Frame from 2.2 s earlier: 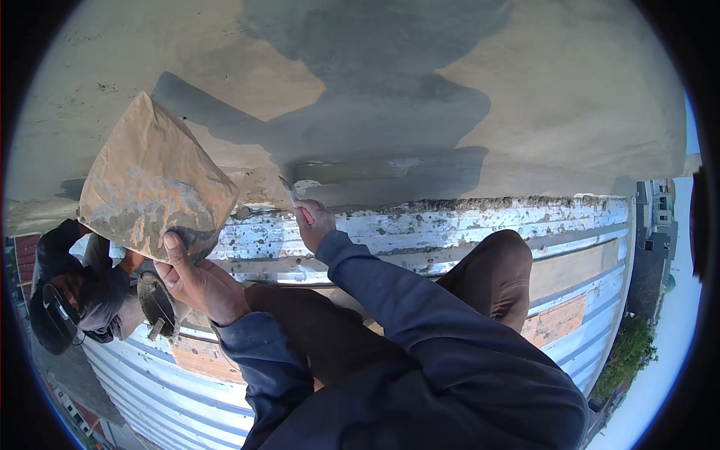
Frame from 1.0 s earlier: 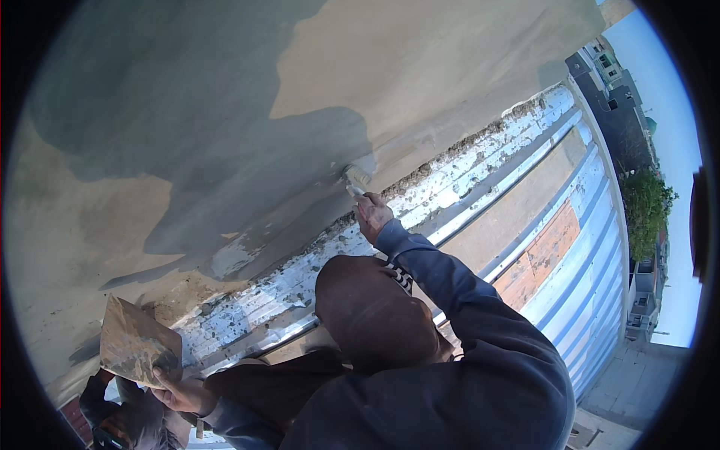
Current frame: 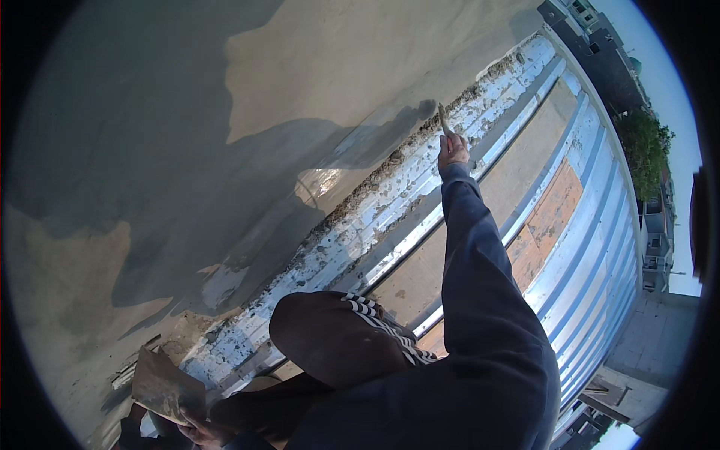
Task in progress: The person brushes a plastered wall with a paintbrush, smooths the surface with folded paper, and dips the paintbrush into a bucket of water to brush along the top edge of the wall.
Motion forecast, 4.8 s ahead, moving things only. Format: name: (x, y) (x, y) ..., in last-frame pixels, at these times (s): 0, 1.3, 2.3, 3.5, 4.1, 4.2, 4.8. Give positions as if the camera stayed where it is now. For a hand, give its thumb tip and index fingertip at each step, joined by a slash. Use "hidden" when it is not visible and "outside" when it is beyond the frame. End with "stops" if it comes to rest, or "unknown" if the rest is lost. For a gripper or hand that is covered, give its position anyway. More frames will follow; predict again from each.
paintbrush with orange-tipped handle: (444, 121) (454, 102) (376, 144) (203, 286) (182, 333) (183, 326) (223, 311)
folded brown paper: (167, 386) hidden (190, 406) (190, 433) (201, 447) (200, 446) (181, 417)
right hand: (444, 138)/(447, 132) (450, 109)/(452, 106) (405, 161)/(403, 154) (291, 265)/(283, 263) (237, 326)/(232, 326) (258, 304)/(253, 303) (277, 310)/(271, 309)

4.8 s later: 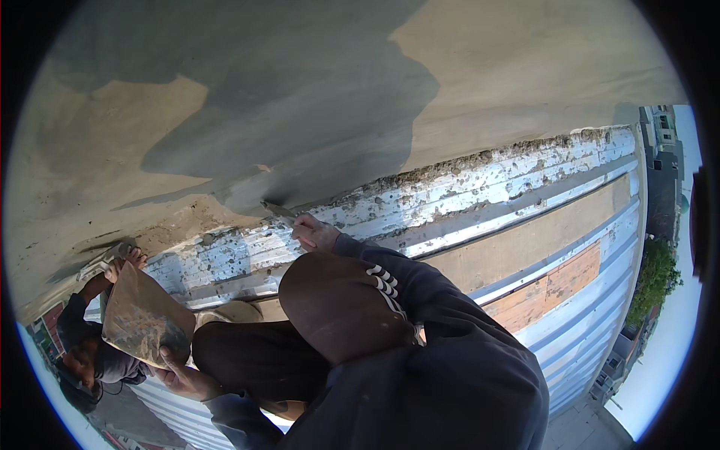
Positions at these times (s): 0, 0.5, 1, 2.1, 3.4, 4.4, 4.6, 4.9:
paintbrush with orange-tipped handle: (282, 214) (516, 157) (481, 166) (216, 303) (229, 293) stops
folded brown paper: (146, 317) (145, 317) (148, 325) (171, 363) (203, 417) (170, 446) (165, 441) (156, 437)
left hand: (161, 355)/(161, 349) (157, 350)/(155, 345) (161, 358)/(158, 352) (190, 385)/(192, 383) (219, 439)/(227, 439) outside outside outside
right hand: (308, 240)/(303, 235) (507, 178)/(507, 174) (476, 195)/(477, 191) (213, 298)/(213, 296) (343, 259)/(351, 252) (363, 242)/(374, 241) (385, 251)/(387, 245) (393, 257)/(401, 250)

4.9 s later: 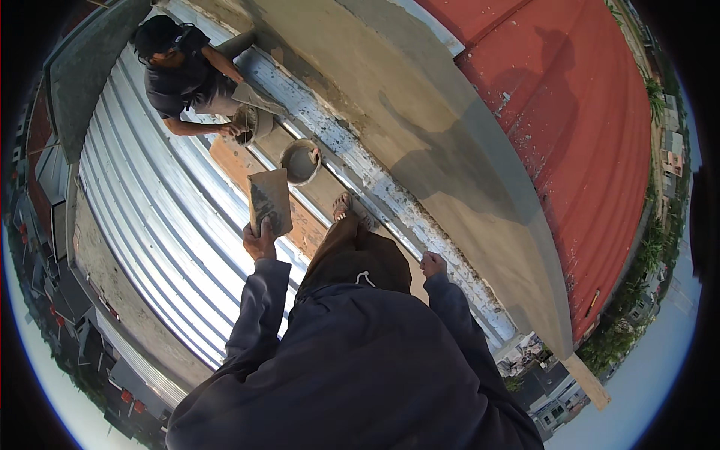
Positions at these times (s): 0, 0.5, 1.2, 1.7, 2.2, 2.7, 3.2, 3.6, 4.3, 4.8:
folded brown paper: (270, 202) (283, 199) (296, 191) (313, 169) (364, 198) (402, 232) (385, 229) (381, 224) (286, 236) (282, 259)
left hand: (268, 218)/(261, 221) (277, 215)/(268, 216) (286, 202)/(274, 200) (304, 190)/(289, 183) (348, 212)/(339, 197) (387, 248)/(384, 228) (372, 249)/(368, 216) (358, 248)/(360, 228) (285, 246)/(281, 248) (281, 268)/(278, 271)
right hand: (424, 251)/(423, 251) (415, 252)/(415, 251) (408, 271)/(408, 272) (427, 236)/(427, 236) (419, 237)/(430, 222) (419, 236)/(427, 210) (414, 232)/(413, 220) (411, 228)/(408, 216) (432, 241)/(429, 240) (436, 233)/(435, 231)

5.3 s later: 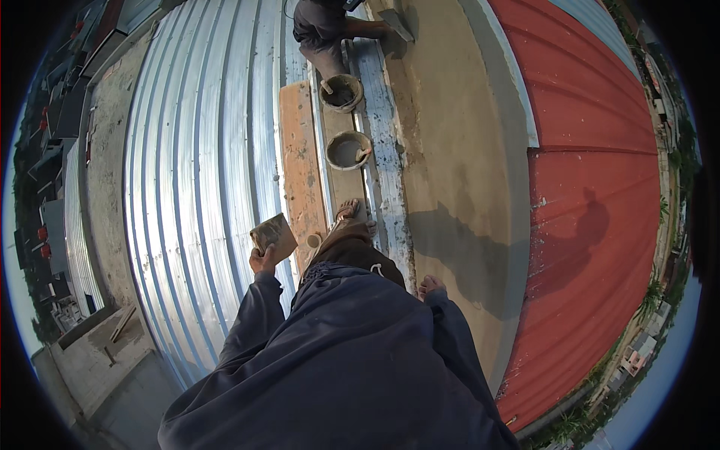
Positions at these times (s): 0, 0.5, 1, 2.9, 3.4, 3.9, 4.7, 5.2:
paintbrush with orange-tipped handle: (362, 154) (362, 154) (362, 154) (352, 148) (379, 141) (523, 109) (520, 99) (510, 56)
folded brown paper: (273, 238) (277, 238) (261, 259) (278, 239) (268, 223) (272, 211) (268, 228) (260, 216)
left hand: (272, 245)/(268, 248) (270, 251)/(266, 252) (263, 266)/(259, 266) (278, 236)/(271, 236) (268, 216)/(262, 213) (266, 220)/(259, 219) (264, 235)/(259, 236) (253, 226)/(247, 227)
right hand: (426, 275)/(425, 274) (421, 253)/(422, 251) (388, 201)/(391, 196) (378, 151)/(370, 161) (408, 157)/(400, 159) (541, 142)/(535, 140) (537, 104)/(537, 109) (525, 60)/(526, 64)

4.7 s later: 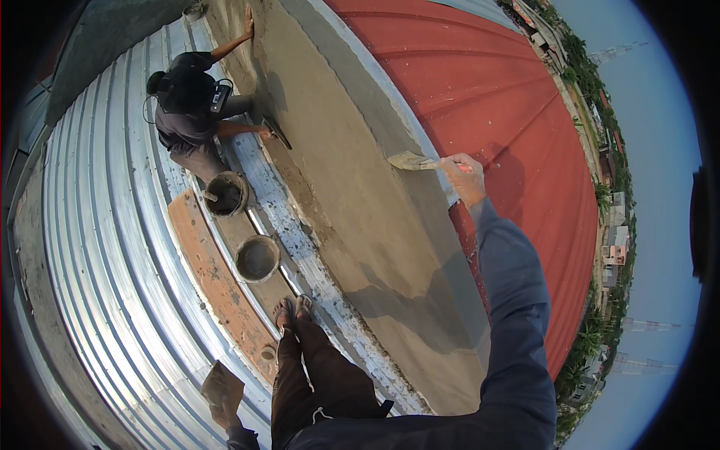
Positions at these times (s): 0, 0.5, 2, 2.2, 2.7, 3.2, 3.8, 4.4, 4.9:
paintbrush with orange-tipped handle: (422, 163) (396, 108) (412, 154) (458, 220) (372, 115) (357, 105) (376, 135) (394, 163) (389, 157)
folded brown paper: (223, 388) (210, 381) (204, 372) (217, 386) (219, 394) (220, 395) (222, 399) (215, 386) (215, 389)
left hand: (224, 398)/(219, 397) (210, 395)/(204, 394) (203, 384)/(200, 383) (216, 397)/(212, 397) (219, 406)/(216, 404) (221, 408)/(217, 409) (223, 411)/(220, 411) (215, 398)/(213, 398) (215, 397)/(213, 398)
right hand: (444, 159)/(444, 162) (415, 104)/(417, 107) (435, 150)/(437, 151) (471, 199)/(473, 201) (393, 104)/(399, 105) (379, 98)/(385, 97) (397, 124)/(400, 122) (417, 158)/(419, 155) (412, 157)/(412, 151)

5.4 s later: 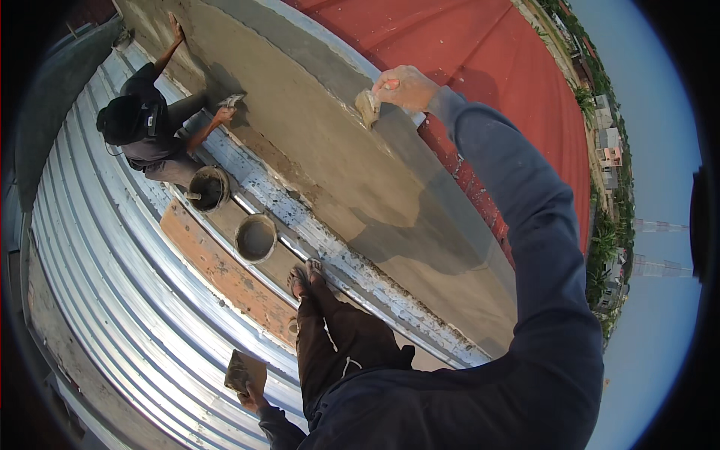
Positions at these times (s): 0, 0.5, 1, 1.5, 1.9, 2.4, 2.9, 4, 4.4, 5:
paintbrush with orange-tipped handle: (370, 103) (454, 189) (446, 192) (433, 190) (511, 293) (502, 258) (527, 286) (464, 194) (386, 81) (344, 42)
folded brown paper: (245, 373) (244, 370) (214, 347) (200, 322) (193, 307) (190, 287) (202, 336) (226, 363) (223, 367) (263, 392)
left hand: (246, 381)/(244, 384) (243, 377)/(239, 380) (212, 359)/(210, 363) (196, 329)/(191, 336) (189, 312)/(181, 322) (187, 296)/(177, 303) (198, 343)/(193, 353) (224, 371)/(222, 376) (226, 380)/(223, 382) (265, 399)/(264, 404)
right hand: (384, 96)/(382, 91) (462, 188)/(460, 186) (457, 196)/(457, 194) (444, 205)/(443, 201) (510, 293)/(510, 292) (503, 261)/(502, 263) (531, 275)/(530, 278) (476, 177)/(478, 184) (411, 70)/(408, 79) (366, 25)/(369, 34)

